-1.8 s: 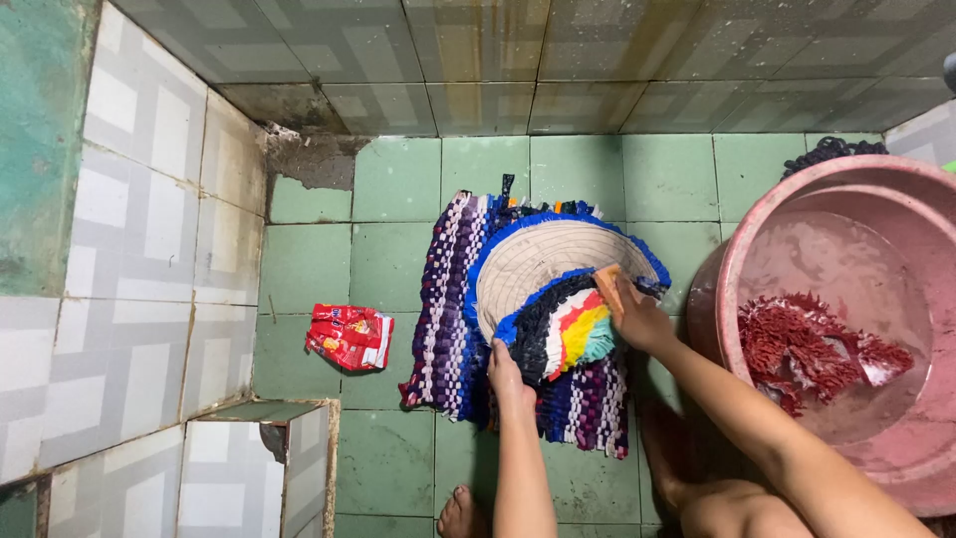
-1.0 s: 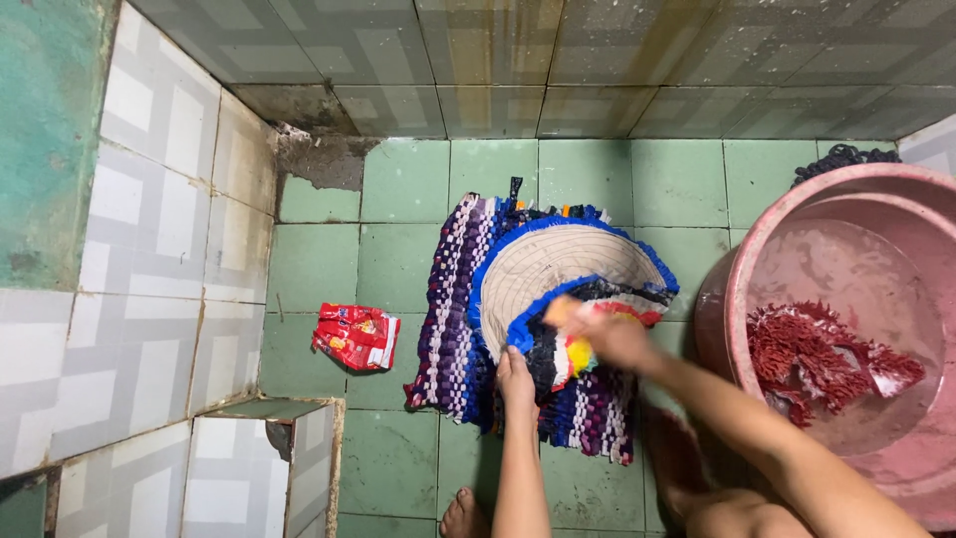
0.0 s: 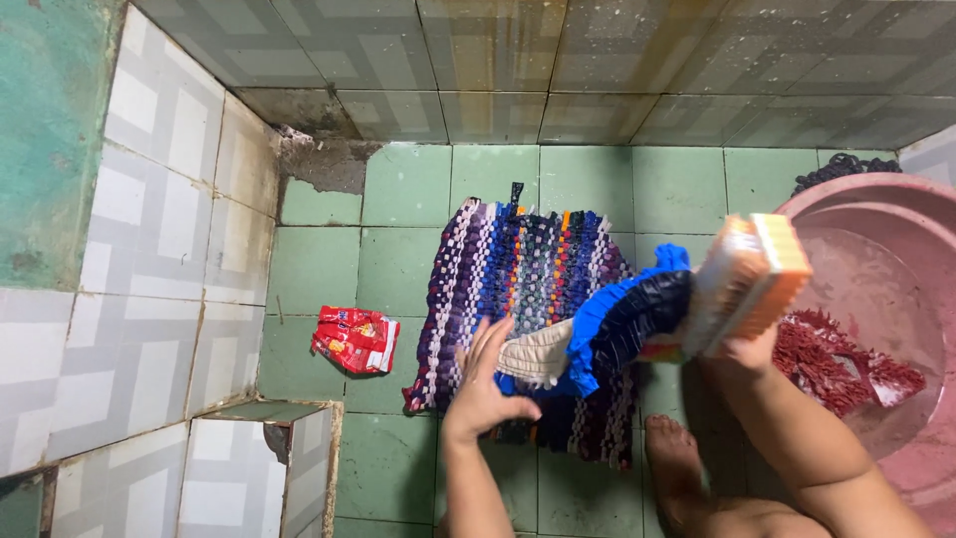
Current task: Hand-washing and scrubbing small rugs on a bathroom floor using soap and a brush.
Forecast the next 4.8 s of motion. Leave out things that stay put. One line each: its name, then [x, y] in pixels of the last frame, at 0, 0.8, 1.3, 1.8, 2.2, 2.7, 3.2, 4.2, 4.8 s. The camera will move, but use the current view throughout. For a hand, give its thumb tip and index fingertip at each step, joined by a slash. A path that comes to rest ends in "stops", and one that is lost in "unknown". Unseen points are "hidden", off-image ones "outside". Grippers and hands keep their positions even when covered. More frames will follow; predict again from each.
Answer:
round multicolored rug with blue rim: [605, 329] [589, 306] [586, 322] [585, 333] [584, 335] [583, 333] [586, 333] [597, 340] [547, 319]
orange scrub brush: [747, 287] [678, 212] [602, 303] [609, 288] [565, 313] [589, 333] [602, 307] [822, 341] [624, 241]
left hand: [542, 418]/[507, 322] [525, 340]/[525, 341] [522, 363]/[527, 360] [509, 369]/[514, 364] [512, 372]/[517, 368] [503, 367]/[511, 363] [509, 365]/[513, 362] [486, 351]/[494, 341] [518, 365]/[522, 363]
right hand: [733, 349]/[756, 248] [669, 238]/[685, 225] [613, 330]/[587, 306] [605, 293]/[600, 290] [571, 332]/[546, 318] [583, 368]/[569, 356] [588, 340]/[584, 312] [825, 395]/[742, 333] [616, 263]/[629, 250]

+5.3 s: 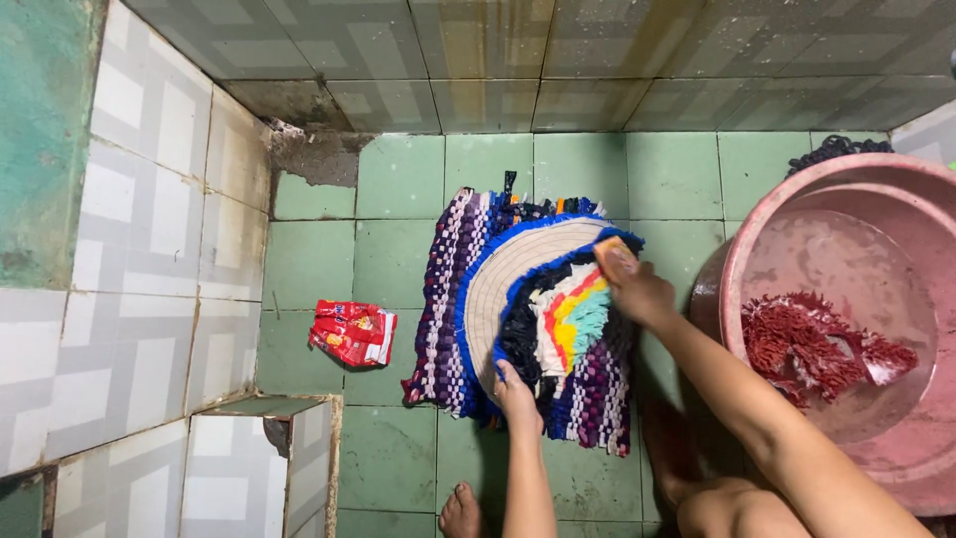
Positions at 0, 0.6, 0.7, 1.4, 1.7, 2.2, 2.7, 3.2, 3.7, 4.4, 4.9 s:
round multicolored rug with blue rim: [544, 303] [546, 302] [546, 310] [516, 329] [573, 347] [549, 300] [553, 311] [549, 318] [546, 322] [546, 319] [542, 313]
orange scrub brush: [615, 260] [517, 322] [546, 320] [599, 324] [715, 303] [695, 212] [540, 345] [553, 329] [578, 298] [589, 284] [605, 311]
left hand: [499, 359]/[508, 351] [499, 366]/[505, 362] [505, 371]/[513, 366] [574, 366]/[557, 359] [497, 399]/[481, 364] [501, 344]/[510, 358] [506, 365]/[518, 357] [495, 380]/[514, 367] [491, 378]/[508, 371] [535, 358]/[537, 360] [522, 379]/[487, 343]
right hand: [613, 286]/[604, 252] [535, 353]/[516, 323] [565, 345]/[539, 325] [624, 370]/[577, 299] [735, 376]/[682, 282] [640, 255]/[649, 229] [549, 363]/[538, 342] [554, 338]/[541, 329] [569, 311]/[557, 301] [598, 316]/[588, 293] [621, 348]/[602, 272]

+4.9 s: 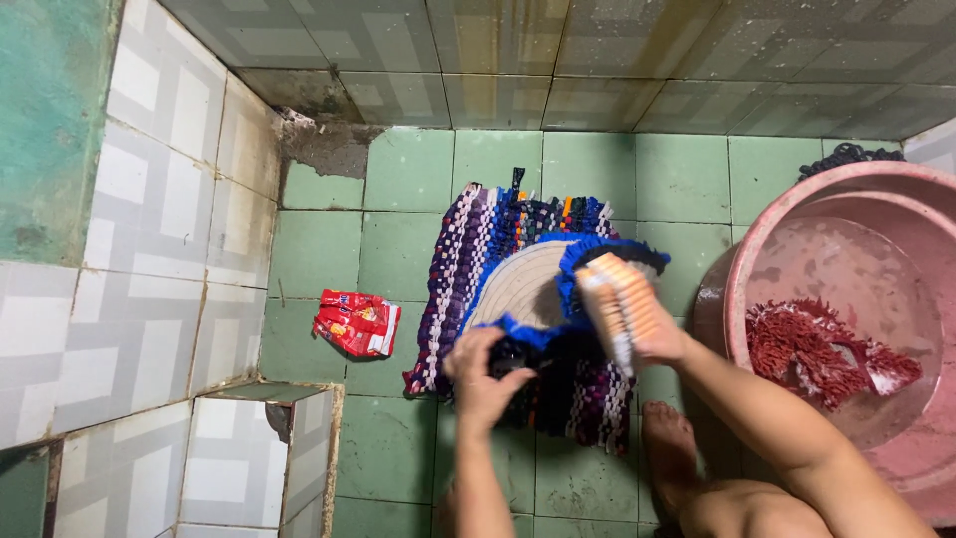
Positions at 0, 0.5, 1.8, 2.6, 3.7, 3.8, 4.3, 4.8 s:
round multicolored rug with blue rim: [553, 308] [574, 352] [586, 330] [568, 346] [536, 359] [539, 350] [567, 321] [573, 338]
orange scrub brush: [615, 308] [763, 303] [521, 370] [578, 280] [632, 337] [684, 322] [627, 220] [589, 287]
left hand: [530, 372]/[497, 335] [499, 357]/[480, 322] [478, 371]/[513, 353] [492, 357]/[514, 347] [488, 379]/[452, 337] [473, 387]/[450, 338] [509, 335]/[517, 343] [503, 363]/[516, 357]
right hand: [630, 344]/[614, 268] [751, 290]/[687, 253] [541, 398]/[517, 368] [577, 302]/[578, 281] [646, 395]/[609, 309] [682, 385]/[626, 300] [622, 245]/[632, 232] [600, 310]/[611, 283]

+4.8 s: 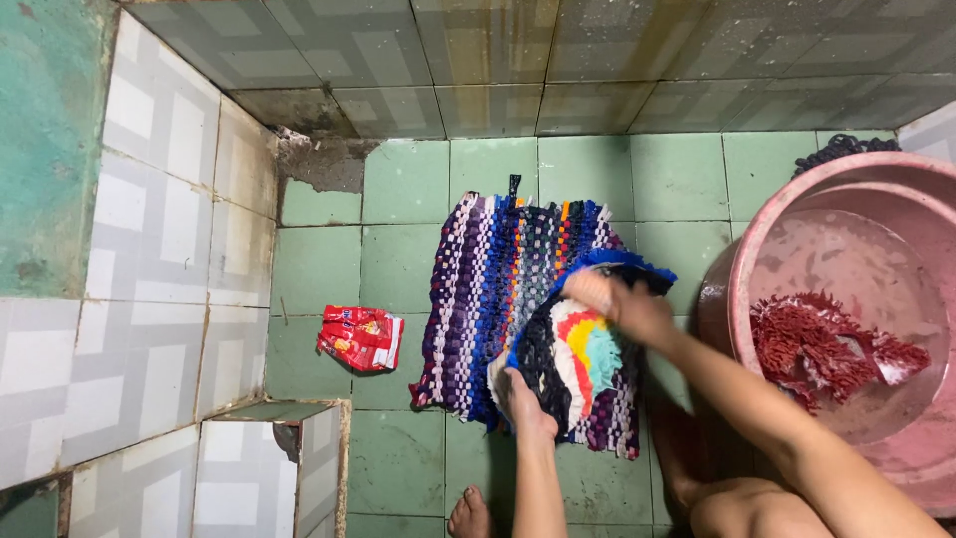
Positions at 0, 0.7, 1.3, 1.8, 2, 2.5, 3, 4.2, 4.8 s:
round multicolored rug with blue rim: [577, 341] [577, 345] [575, 341] [570, 347] [566, 344] [558, 332] [557, 338] [546, 331] [578, 356]
orange scrub brush: [590, 290] [561, 305] [623, 270] [597, 284] [584, 350] [711, 295] [600, 240] [630, 280] [650, 303]
left hand: [507, 370]/[520, 363] [524, 376]/[519, 364] [514, 369]/[528, 362] [523, 366]/[522, 358] [569, 378]/[567, 352] [489, 394]/[475, 366] [506, 358]/[518, 364] [570, 352]/[565, 350] [530, 344]/[545, 315]
right hand: [602, 312]/[611, 284] [568, 334]/[562, 305] [618, 284]/[609, 265] [601, 306]/[596, 281] [600, 383]/[566, 342] [653, 348]/[615, 289] [599, 269]/[609, 223] [647, 302]/[640, 252] [666, 313]/[658, 313]

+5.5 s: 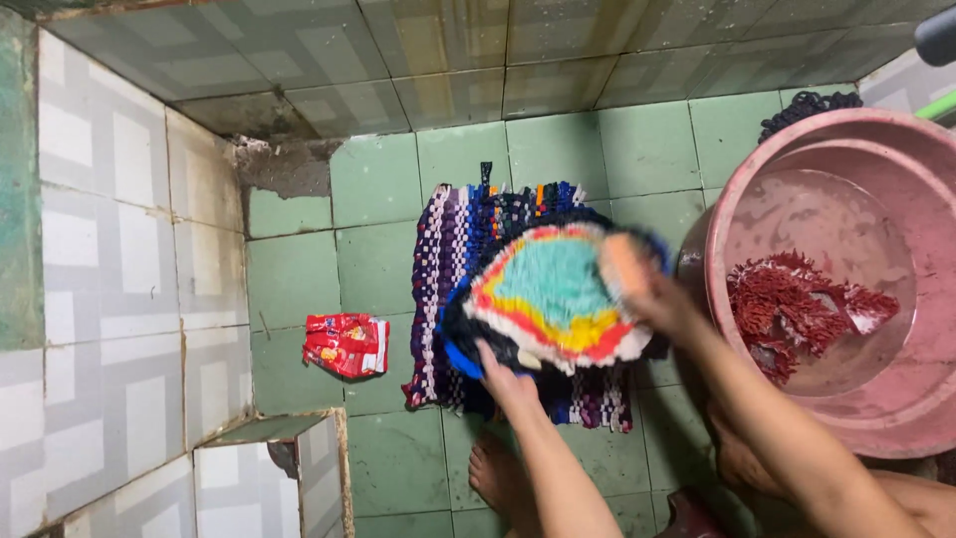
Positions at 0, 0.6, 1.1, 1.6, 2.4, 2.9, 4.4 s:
round multicolored rug with blue rim: [553, 299] [554, 314] [545, 319] [545, 319] [622, 238] [568, 269] [564, 266]
orange scrub brush: [624, 269] [593, 309] [627, 288] [621, 303] [737, 257] [758, 250] [638, 245]
left hand: [484, 338]/[489, 323] [502, 361]/[518, 354] [479, 352]/[496, 358] [485, 338]/[492, 335] [603, 283]/[600, 276] [530, 319]/[508, 315] [518, 286]/[509, 286]
right hand: [627, 298]/[623, 280] [594, 319]/[575, 308] [631, 308]/[621, 280] [624, 325]/[632, 296] [731, 269]/[717, 263] [755, 263]/[734, 254] [657, 275]/[650, 238]

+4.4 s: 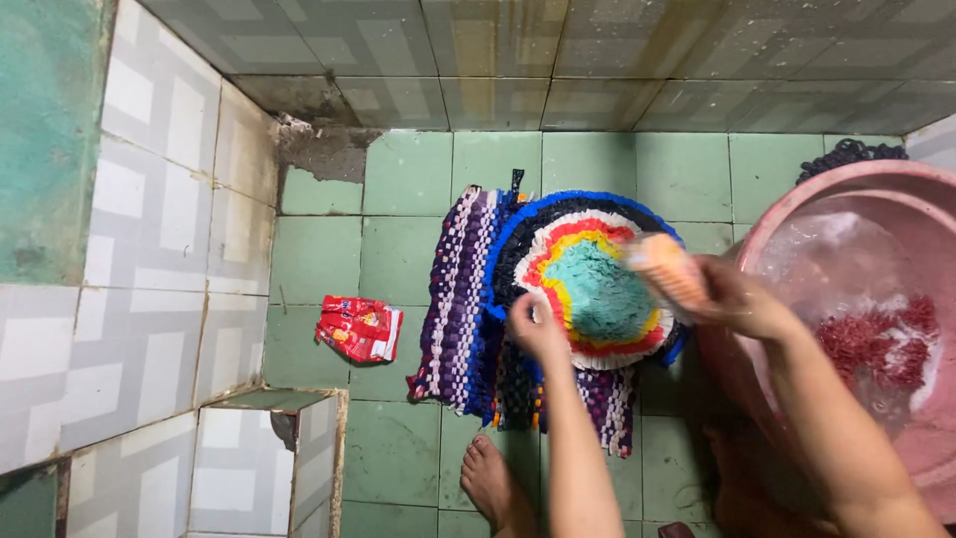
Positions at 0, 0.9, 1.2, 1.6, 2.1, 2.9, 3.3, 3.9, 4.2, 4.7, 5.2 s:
round multicolored rug with blue rim: [587, 284] [587, 308] [591, 304] [598, 300] [582, 323] [562, 339] [571, 338] [565, 338] [569, 339] [579, 278] [583, 287]
orange scrub brush: [668, 272] [632, 333] [623, 352] [544, 327] [536, 338] [650, 302] [606, 340] [648, 307] [645, 329] [690, 255] [646, 268]
left hand: [538, 298]/[529, 297] [486, 324]/[471, 336] [538, 330]/[503, 344] [523, 332]/[523, 332] [507, 346]/[515, 343] [472, 341]/[448, 345] [537, 276]/[526, 259] [500, 307]/[464, 296] [511, 302]/[493, 297] [485, 314]/[483, 303] [506, 351]/[506, 342]
right hand: [683, 306]/[681, 267] [624, 358]/[631, 338] [626, 367]/[633, 346] [569, 333]/[553, 309] [551, 338]/[556, 318] [648, 326]/[673, 293] [612, 367]/[625, 339] [639, 320]/[643, 322] [637, 343]/[652, 336] [676, 287]/[707, 254] [644, 300]/[671, 278]

